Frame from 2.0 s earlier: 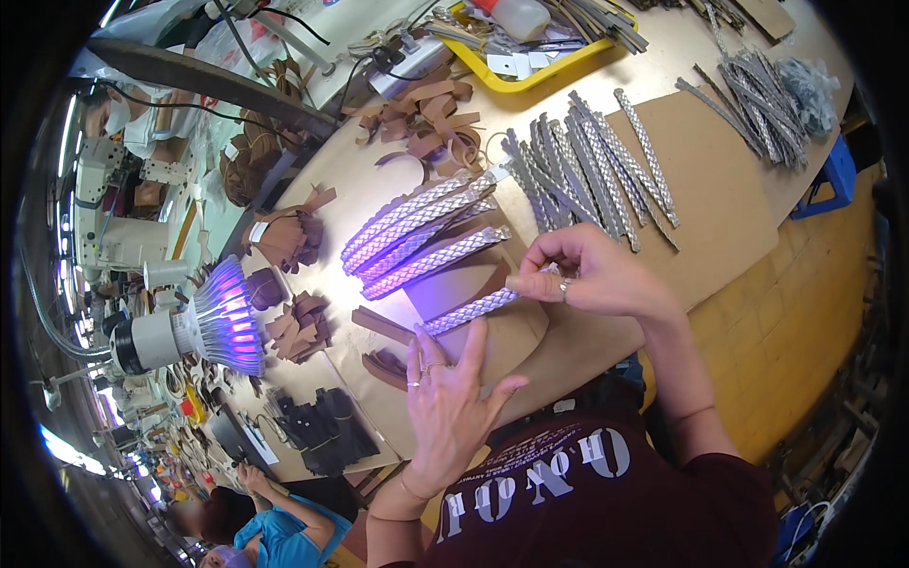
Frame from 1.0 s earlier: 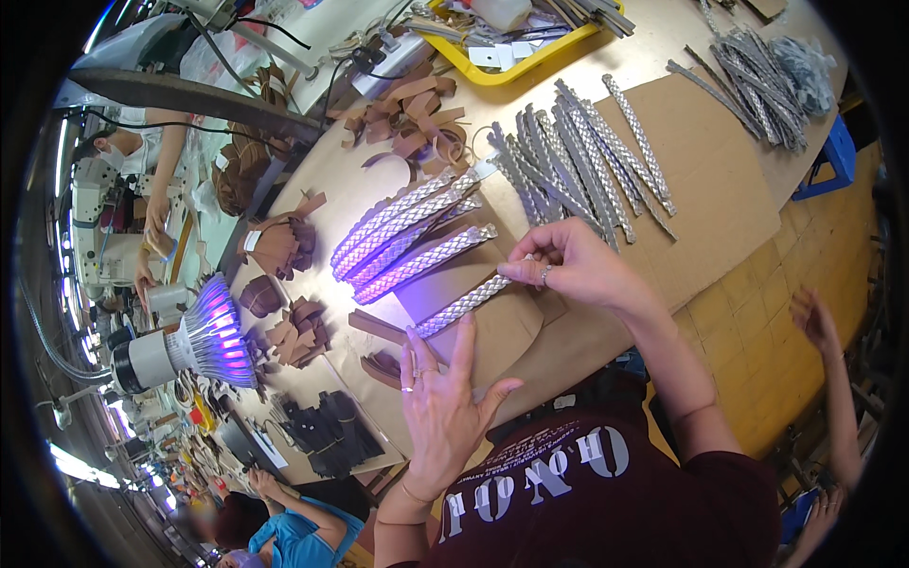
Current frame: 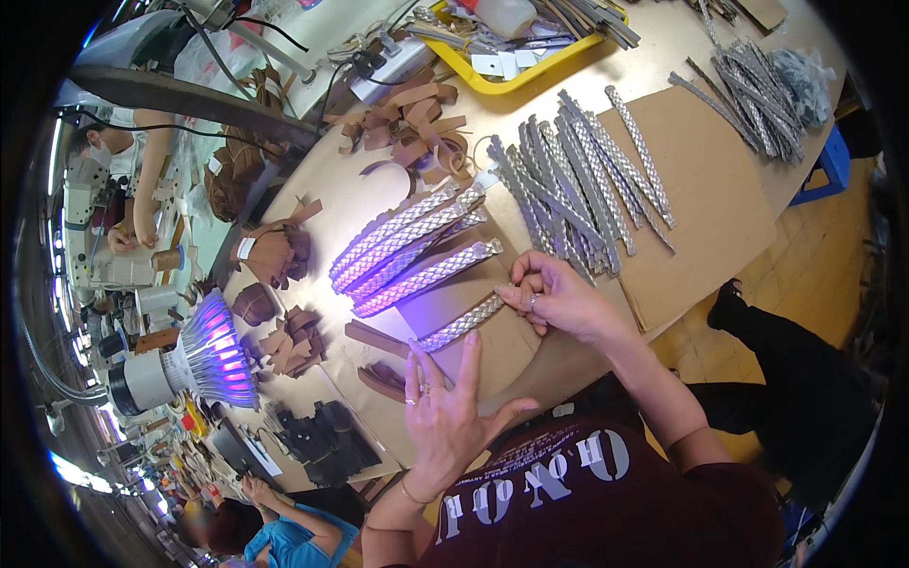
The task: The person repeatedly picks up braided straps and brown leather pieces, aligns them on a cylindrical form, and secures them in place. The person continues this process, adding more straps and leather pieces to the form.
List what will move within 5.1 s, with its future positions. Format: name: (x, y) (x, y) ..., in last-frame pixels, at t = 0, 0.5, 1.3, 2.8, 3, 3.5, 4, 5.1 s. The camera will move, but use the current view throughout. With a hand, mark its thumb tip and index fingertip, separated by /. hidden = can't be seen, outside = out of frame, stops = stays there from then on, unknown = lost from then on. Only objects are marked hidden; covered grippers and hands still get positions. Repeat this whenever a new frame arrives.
silver braided strap: (462, 324) (467, 310) (422, 244) hidden hidden hidden hidden hidden
brown leather strip: (384, 341) (384, 341) (384, 341) (423, 332) (400, 346) (386, 506) (356, 482) (471, 336)
left hand: (530, 403)/(467, 332) (529, 381)/(470, 322) (499, 320)/(405, 267) (373, 329)/(366, 325) (365, 380)/(357, 378) (373, 497)/(360, 502) (318, 481)/(303, 487) (445, 398)/(420, 395)
right hand: (498, 290)/(512, 288) (509, 268)/(511, 275) (478, 211)/(491, 171) (390, 318)/(378, 305) (390, 320)/(381, 308) (340, 446)/(352, 428) (411, 478)/(398, 454) (597, 191)/(607, 175)

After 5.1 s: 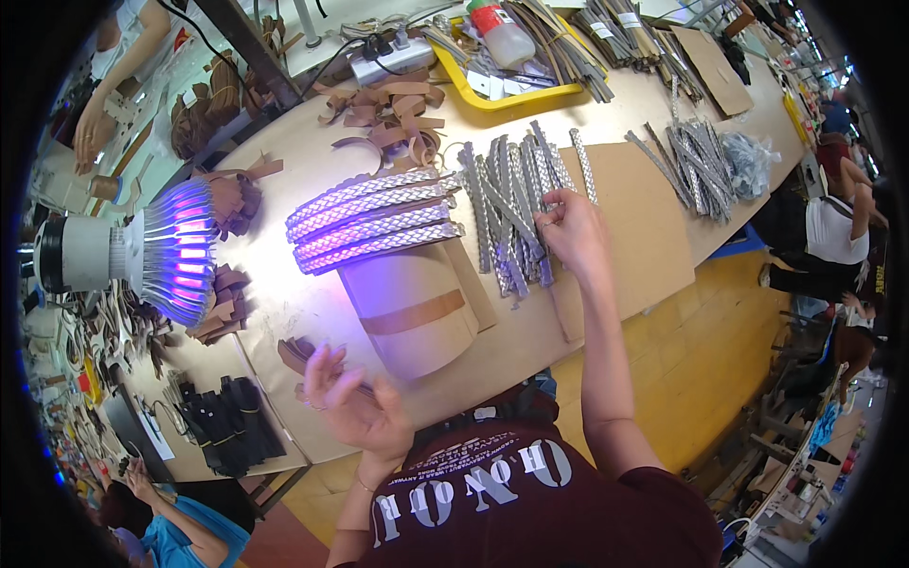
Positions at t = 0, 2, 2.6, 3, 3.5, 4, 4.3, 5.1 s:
silver braided strap: (557, 177) (380, 318) (378, 324) (385, 320) (412, 317) (437, 309) (433, 314) (412, 325)
left hand: (377, 376)/(355, 367) (383, 331)/(380, 304) (411, 343)/(392, 324) (417, 344)/(388, 319) (414, 344)/(392, 317) (403, 349)/(385, 322) (394, 353)/(378, 325) (374, 361)/(360, 335)
right hand: (541, 214)/(552, 203) (419, 309)/(443, 306) (401, 309)/(432, 309) (407, 308)/(439, 311) (425, 308)/(467, 299) (447, 299)/(485, 293) (439, 307)/(483, 298) (447, 293)/(465, 307)

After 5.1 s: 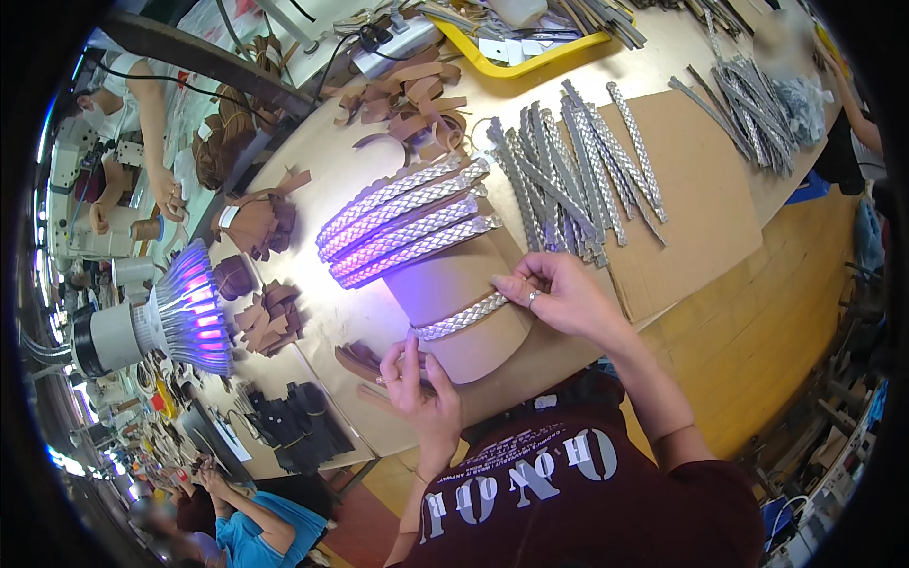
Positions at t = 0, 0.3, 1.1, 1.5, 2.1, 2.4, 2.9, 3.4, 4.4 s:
silver braided strap: (466, 317) (462, 321) (460, 285) (441, 300) (412, 183) (390, 203) stops
left hand: (429, 358)/(412, 334) (428, 361)/(414, 335) (434, 351)/(416, 325) (400, 350)/(358, 350) (331, 338)/(314, 323) (358, 367)/(336, 351) (372, 376)/(349, 366) (363, 369)/(346, 370) (320, 181)/(307, 157)
right hand: (494, 285)/(518, 295) (490, 286)/(511, 296) (505, 271)/(511, 275) (491, 273)/(500, 258) (472, 149)/(487, 142) (472, 206)/(480, 195) (386, 366)/(374, 343) (372, 325)/(360, 304) (434, 429)/(395, 401)

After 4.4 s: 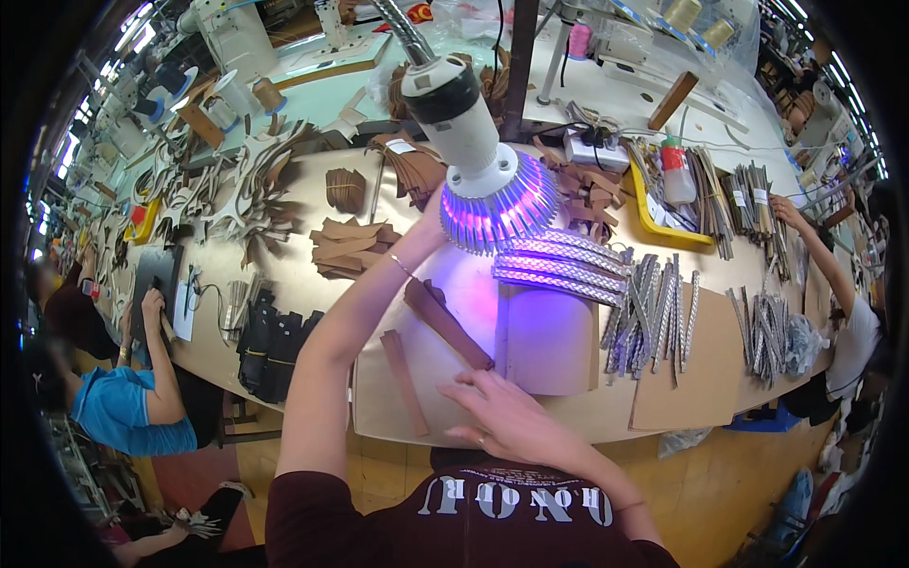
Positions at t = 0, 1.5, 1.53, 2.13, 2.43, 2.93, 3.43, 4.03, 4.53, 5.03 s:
silver braided strap: (692, 317) (692, 317) (692, 317) (692, 317) (692, 317) (692, 317) (692, 317) (692, 317) (690, 313) (567, 324)
brown leather strip: (405, 381) (403, 382) (403, 378) (343, 374) (371, 414) (533, 382) (556, 350) (549, 341) stops
brown leather strip: hidden hidden hidden (404, 409) (412, 403) (425, 394) (437, 384) stops
left hand: (496, 192)/(500, 168) (389, 348)/(387, 339) (390, 347)/(387, 341) (285, 334)/(293, 328) (348, 415)/(342, 397) (526, 376)/(524, 377) (496, 339)/(500, 339) (464, 340)/(476, 332) (459, 345)/(465, 338) (519, 300)/(524, 277)
right hand: (464, 429)/(450, 386) (505, 356)/(506, 331) (473, 373)/(471, 347) (412, 402)/(416, 387) (429, 409)/(432, 361) (605, 381)/(598, 335) (602, 344)/(595, 352) (660, 327)/(661, 331) (685, 314)/(692, 313) (556, 338)/(566, 324)

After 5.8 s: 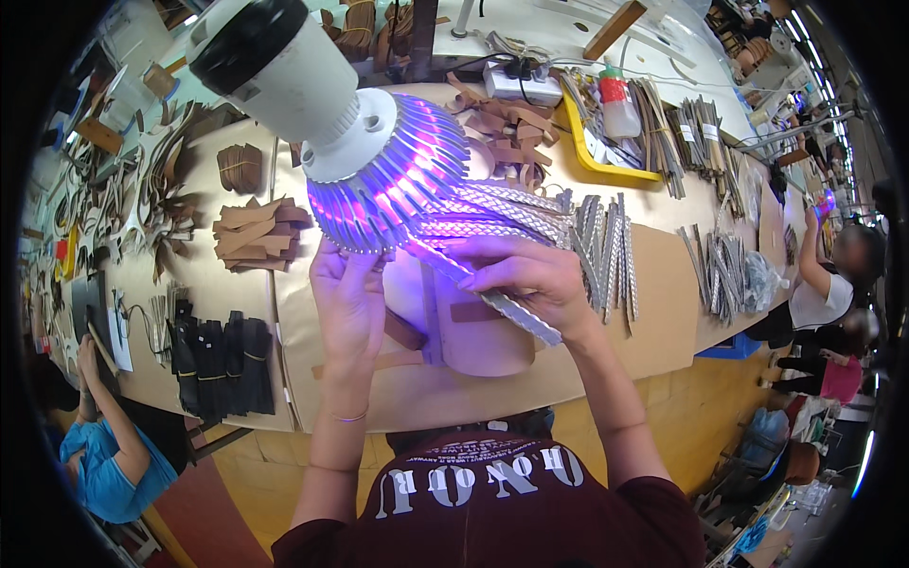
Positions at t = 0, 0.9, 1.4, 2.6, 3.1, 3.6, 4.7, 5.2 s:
silver braided strap: (476, 284) (515, 236) (467, 316) (487, 311) stops
left hand: (360, 242)/(360, 232) (404, 246)/(421, 240) (401, 298)/(404, 269) (465, 317)/(459, 296) (445, 318)/(440, 291) (443, 318)/(437, 292) (445, 308)/(435, 294) (459, 331)/(460, 312)
right hand: (475, 303)/(465, 283) (545, 228)/(535, 215) (452, 295)/(443, 306) (502, 310)/(514, 313) (494, 310)/(509, 314) (493, 310)/(507, 313) (483, 308)/(505, 307) (479, 308)/(500, 305)

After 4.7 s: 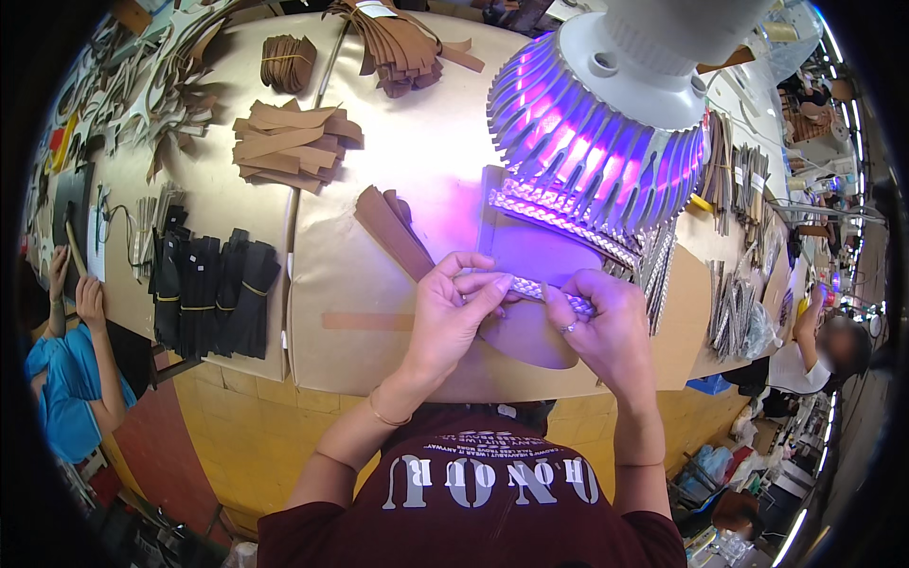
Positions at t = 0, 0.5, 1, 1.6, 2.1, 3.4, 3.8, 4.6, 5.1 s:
silver braided strap: (541, 291) (548, 293) (566, 298) (559, 296) (547, 292) (558, 282) (548, 284) (539, 284) (590, 225)
left hand: (501, 281)/(490, 262) (511, 308)/(520, 290) (520, 327)/(533, 301) (513, 327)/(524, 301) (499, 325)/(509, 296) (521, 338)/(543, 292) (512, 337)/(539, 292) (504, 349)/(523, 298) (569, 277)/(564, 186)
right hand: (548, 292)/(567, 295) (545, 291)/(563, 292) (578, 297)/(591, 296) (577, 300)/(589, 303) (565, 296)/(580, 305) (599, 273)/(598, 301) (586, 277)/(577, 299) (579, 282)/(567, 294) (648, 232)/(627, 252)

